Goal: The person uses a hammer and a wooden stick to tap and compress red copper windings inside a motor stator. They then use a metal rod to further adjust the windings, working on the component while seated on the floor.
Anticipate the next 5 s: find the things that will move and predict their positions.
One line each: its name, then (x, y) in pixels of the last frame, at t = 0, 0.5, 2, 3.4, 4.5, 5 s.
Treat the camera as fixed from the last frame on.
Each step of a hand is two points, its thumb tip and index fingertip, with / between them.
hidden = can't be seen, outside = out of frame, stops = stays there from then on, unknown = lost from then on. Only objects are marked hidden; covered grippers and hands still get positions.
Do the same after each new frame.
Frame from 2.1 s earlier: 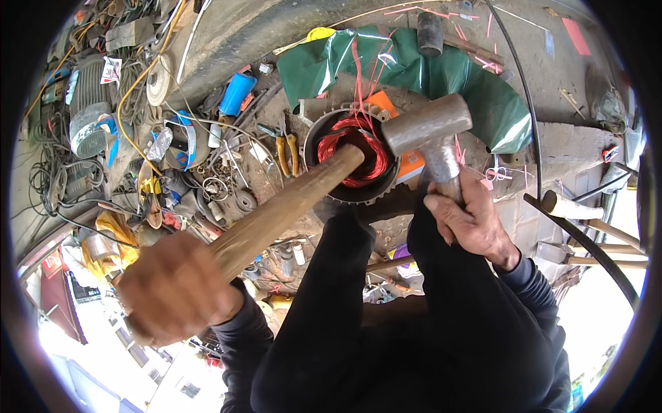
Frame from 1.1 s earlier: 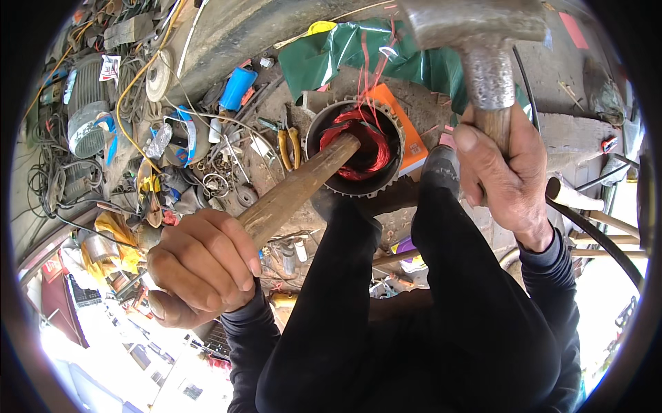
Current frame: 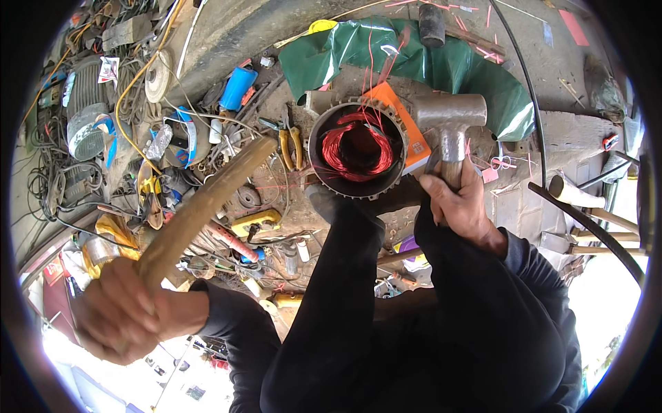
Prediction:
steel hammer with wooden handle: (452, 139) (432, 139) (409, 112) (438, 118) hidden hidden
wooden stick: (197, 215) hidden (280, 194) (199, 254) hidden hidden
left hand: (86, 347)/(107, 330) (304, 91)/(311, 87) (152, 262)/(212, 275) (192, 223)/(198, 207) (283, 184)/(294, 194) (155, 282)/(205, 301)
right hand: (424, 181)/(435, 168) (396, 186)/(421, 170) (423, 152)/(434, 165) (415, 153)/(427, 150) (431, 91)/(427, 89) (450, 105)/(442, 81)

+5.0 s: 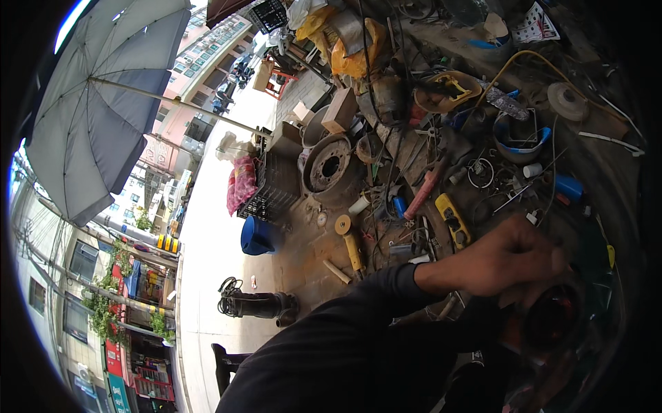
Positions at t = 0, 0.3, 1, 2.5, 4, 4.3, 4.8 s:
steel hammer with wooden handle: hidden hidden (570, 366) (597, 354) (535, 366) (565, 370) hidden
wooden stick: hidden hidden (555, 304) (541, 296) hidden (476, 286) (463, 299)
left hand: (558, 256)/(530, 295) (488, 210)/(487, 288) (578, 256)/(549, 303) (566, 264)/(535, 295) (516, 309)/(520, 297) (500, 343)/(511, 330) (493, 284)/(473, 299)
right hand: (553, 364)/(569, 353) (558, 361)/(567, 356) (548, 382)/(545, 378) (568, 373)/(567, 372) (505, 360)/(514, 364) (544, 362)/(545, 364) (573, 386)/(575, 387)

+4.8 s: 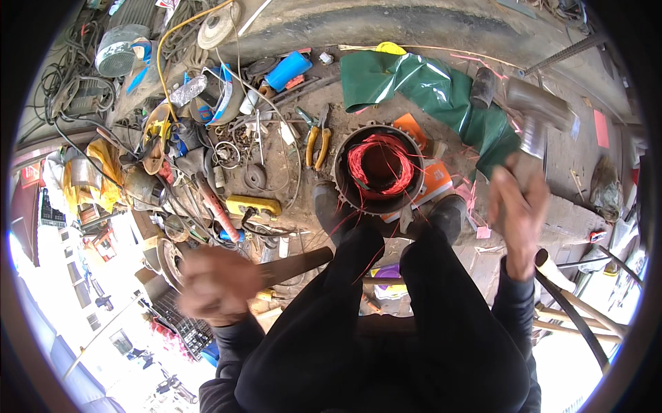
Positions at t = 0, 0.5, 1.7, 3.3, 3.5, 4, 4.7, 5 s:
steel hammer with wooden handle: (534, 132) (364, 197) (414, 192) (460, 182) (390, 208) (453, 181) (398, 209) (435, 181)
wooden stick: (281, 269) (225, 218) (304, 202) (320, 202) (318, 212) (321, 209) (318, 218) (319, 208)
left hand: (215, 282)/(233, 298) (93, 273)/(113, 292) (176, 225)/(226, 256) (213, 301)/(244, 286) (219, 278)/(246, 281) (209, 305)/(245, 296) (193, 266)/(236, 284) (181, 280)/(228, 285)
right hand: (500, 169)/(507, 164) (369, 246)/(372, 228) (399, 237)/(407, 237) (426, 228)/(425, 217) (383, 239)/(389, 240) (421, 225)/(423, 219) (391, 238)/(397, 237) (411, 227)/(413, 223)

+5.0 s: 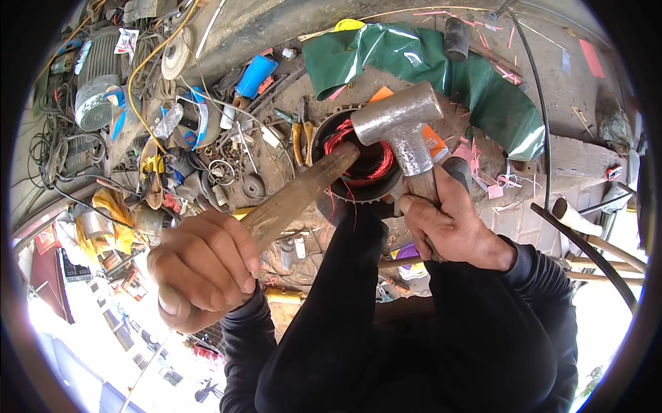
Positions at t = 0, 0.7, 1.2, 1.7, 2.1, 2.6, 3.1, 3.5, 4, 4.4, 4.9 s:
steel hammer with wooden handle: (411, 149) (437, 154) (516, 136) (456, 140) (459, 145) stops
wooden stick: (281, 210) (248, 204) (266, 115) (312, 96) (303, 95) stops
left hand: (160, 305)/(212, 303) (133, 324)/(166, 315) (196, 160)/(206, 166) (275, 145)/(280, 146) (302, 143)/(300, 132) (393, 129)/(388, 123) (360, 56)/(363, 62) (340, 138)/(322, 114) (343, 143)/(323, 120) (355, 131)/(346, 104) (339, 178)/(329, 146)
right hand: (405, 204)/(407, 200) (431, 210)/(430, 201) (514, 162)/(511, 165) (463, 153)/(460, 156) (477, 148)/(479, 138) (413, 163)/(418, 104) (366, 84)/(368, 82) (347, 72)/(361, 75) (408, 142)/(406, 92) (418, 158)/(427, 130) (428, 184)/(434, 155)

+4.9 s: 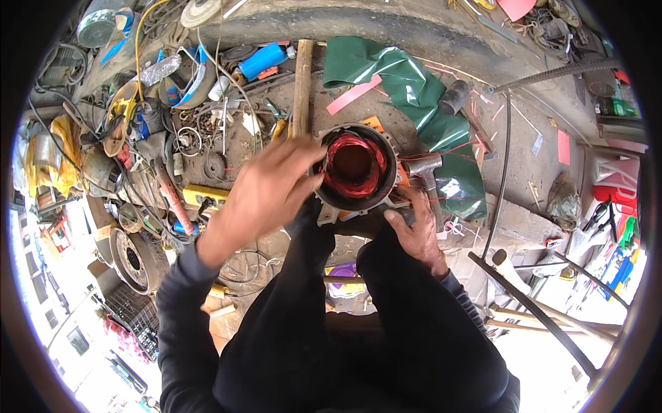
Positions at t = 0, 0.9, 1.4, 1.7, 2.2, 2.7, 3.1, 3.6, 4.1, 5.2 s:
black rubber mallet: (454, 97) (454, 97) (457, 98) (458, 97) (471, 84) (445, 264) (432, 331) (373, 217) (372, 203) (358, 211)
left hand: (322, 183)/(325, 152) (345, 210)/(351, 182) (349, 208)/(353, 182) (348, 203)/(354, 182) (345, 203)/(355, 182) (350, 201)/(353, 179) (350, 201)/(352, 176) (344, 198)/(349, 177) (342, 195)/(347, 178) (346, 202)/(335, 162)
right hand: (389, 212)/(401, 189) (473, 134)/(482, 126) (476, 134)/(487, 126) (475, 133)/(484, 126) (486, 117)/(492, 115) (425, 278)/(439, 263) (428, 291)/(434, 270) (398, 227)/(406, 217) (400, 217)/(408, 200) (391, 218)/(403, 211)

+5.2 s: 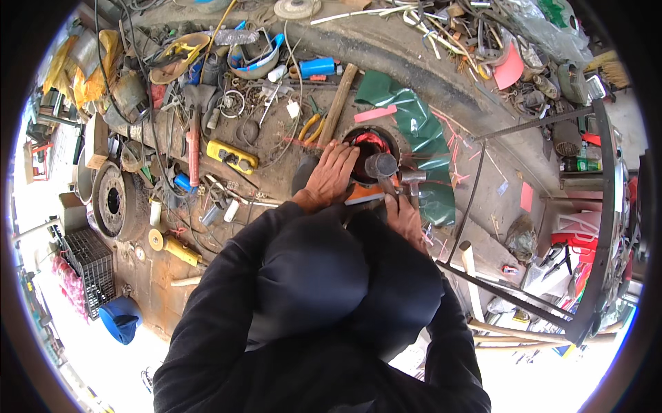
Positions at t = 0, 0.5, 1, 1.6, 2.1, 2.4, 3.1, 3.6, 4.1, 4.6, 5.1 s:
motor stator with red copper windings: (369, 154) (367, 155) (370, 160) (367, 168) (365, 163) (365, 164) (365, 165) (368, 165) (367, 165) (368, 164) (373, 162)
black rubber mallet: (381, 166) (421, 63) (372, 82) (434, 172) (401, 184) (399, 180) (398, 176) (396, 177) (391, 180) (385, 171) (425, 149)
left hand: (352, 185)/(356, 150) (366, 190)/(373, 167) (362, 188)/(368, 176) (342, 164)/(350, 166) (377, 212)/(372, 177) (377, 216)/(370, 179) (374, 216)/(370, 179) (374, 216)/(370, 180) (374, 218)/(369, 181) (375, 217)/(372, 179) (350, 143)/(348, 117)
right hand: (388, 197)/(396, 197) (419, 122)/(424, 123) (382, 125)/(387, 121) (407, 194)/(410, 193) (407, 207)/(409, 207) (410, 203)/(409, 198) (407, 200)/(411, 195) (407, 199)/(412, 197) (402, 199)/(409, 196) (401, 191)/(406, 195) (427, 168)/(419, 183)

